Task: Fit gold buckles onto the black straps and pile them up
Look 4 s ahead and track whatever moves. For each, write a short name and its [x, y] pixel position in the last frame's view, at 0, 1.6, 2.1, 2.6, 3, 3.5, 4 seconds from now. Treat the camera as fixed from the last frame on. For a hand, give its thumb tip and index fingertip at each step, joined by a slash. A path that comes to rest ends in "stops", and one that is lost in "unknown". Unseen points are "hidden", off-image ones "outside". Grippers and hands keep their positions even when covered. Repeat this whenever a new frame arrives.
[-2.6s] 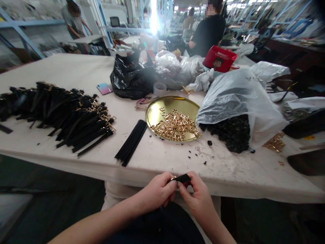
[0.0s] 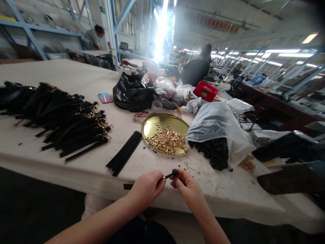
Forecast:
black strap: [161, 178] [171, 184] [161, 195] [166, 189] [164, 190] [161, 196] [159, 200]
gold buckle: [165, 177] [166, 179] [168, 192] [181, 188] [179, 191] [174, 197] [174, 202]
left hand: [164, 181]/[163, 185] [174, 192]/[169, 194] [165, 198]/[163, 198] [166, 196]/[165, 199] [163, 195]/[164, 195] [160, 203]/[159, 202] [160, 204]/[159, 204]
right hand: [173, 176]/[172, 174] [184, 195]/[177, 188] [169, 201]/[168, 197] [174, 184]/[178, 188] [170, 186]/[171, 187] [165, 194]/[166, 193] [165, 198]/[165, 195]

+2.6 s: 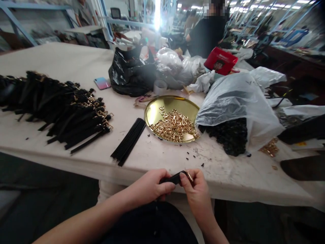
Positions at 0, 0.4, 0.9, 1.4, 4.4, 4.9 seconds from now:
black strap: [173, 180] [171, 180] [168, 186] [166, 189] [101, 140] [101, 140]
gold buckle: [189, 176] [188, 179] [182, 185] [183, 190] [113, 125] [113, 125]
black strap: hidden hidden hidden hidden [132, 130] [164, 161]
left hand: [173, 188]/[173, 189] [170, 185]/[171, 184] [167, 194]/[167, 191] [167, 194]/[166, 193] [131, 132]/[130, 131] [160, 149]/[158, 144]
right hand: [182, 174]/[187, 177] [178, 176]/[179, 176] [172, 184]/[174, 182] [172, 188]/[172, 184] [168, 160]/[167, 158] [180, 170]/[167, 181]

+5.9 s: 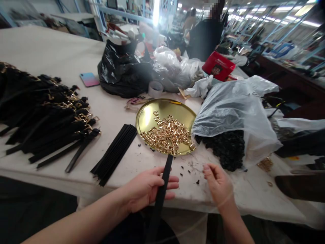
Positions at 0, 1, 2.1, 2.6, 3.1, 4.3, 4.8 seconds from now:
black strap: [161, 193] [157, 207] [181, 197] [175, 189] [176, 184] [163, 170] [159, 176]
small black keeper loop: hidden hidden hidden [219, 154] [186, 180] hidden hidden
left hand: [169, 186]/[173, 173] [158, 184]/[160, 174] [181, 201]/[183, 204] [179, 198]/[177, 201] [174, 194]/[173, 199] [161, 170]/[160, 182] [157, 175]/[156, 186]
right hand: [207, 169]/[205, 169] [219, 155]/[219, 153] [196, 180]/[193, 184] [219, 156]/[219, 156] [183, 184]/[187, 182] [179, 159]/[178, 155] [175, 145]/[175, 146]

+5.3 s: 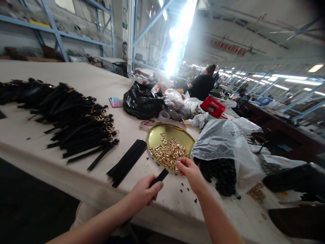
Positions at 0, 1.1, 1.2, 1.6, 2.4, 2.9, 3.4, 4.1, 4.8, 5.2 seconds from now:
black strap: [159, 178] [162, 182] [164, 182] [162, 179] [168, 201] [173, 194] [174, 195] [176, 200] [177, 202] [174, 198]
gold buckle: [178, 163] [168, 182] [168, 183] [170, 187] [174, 197] [169, 199] [169, 192] [171, 197] [169, 198] hidden
left hand: [164, 183]/[160, 187] [166, 188]/[167, 190] [166, 189]/[166, 190] [168, 186]/[165, 188] [167, 203]/[166, 212] [170, 197]/[166, 201] [173, 197]/[168, 200] [175, 203]/[170, 207] [173, 204]/[167, 209] [175, 199]/[171, 204]
right hand: [176, 162]/[177, 163] [170, 185]/[166, 178] [169, 185]/[166, 180] [172, 184]/[170, 184] [177, 196]/[173, 191] [173, 195]/[170, 199] [175, 196]/[174, 201] [177, 201]/[177, 203] [175, 202]/[176, 206] [190, 194]/[186, 196]

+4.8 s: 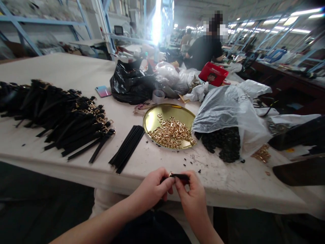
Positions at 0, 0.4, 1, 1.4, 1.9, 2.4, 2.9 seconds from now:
black strap: [178, 177] [176, 174] [175, 167] [174, 172] [171, 179] [167, 171] [168, 174]
gold buckle: [170, 175] hidden hidden hidden hidden [168, 167] [176, 173]
small black keeper loop: hidden hidden [208, 150] [184, 169] [178, 178] [172, 172] hidden
left hand: [174, 179]/[170, 184] [176, 174]/[173, 179] [178, 168]/[174, 174] [177, 175]/[174, 181] [173, 184]/[173, 187] [168, 173]/[167, 167] [172, 176]/[169, 175]
right hand: [176, 178]/[177, 180] [190, 168]/[187, 170] [207, 153]/[207, 155] [186, 171]/[187, 170] [178, 182]/[178, 176] [181, 172]/[175, 175] [175, 176]/[176, 179]

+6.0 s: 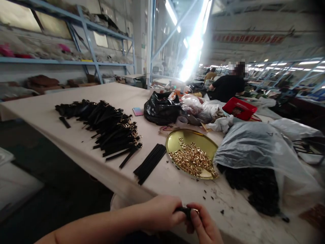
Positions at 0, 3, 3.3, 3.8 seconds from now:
black strap: [182, 210] [86, 138] [93, 135] hidden
left hand: [183, 216]/[181, 218] [79, 142]/[80, 139] [85, 140]/[88, 139] [126, 131]/[126, 131]

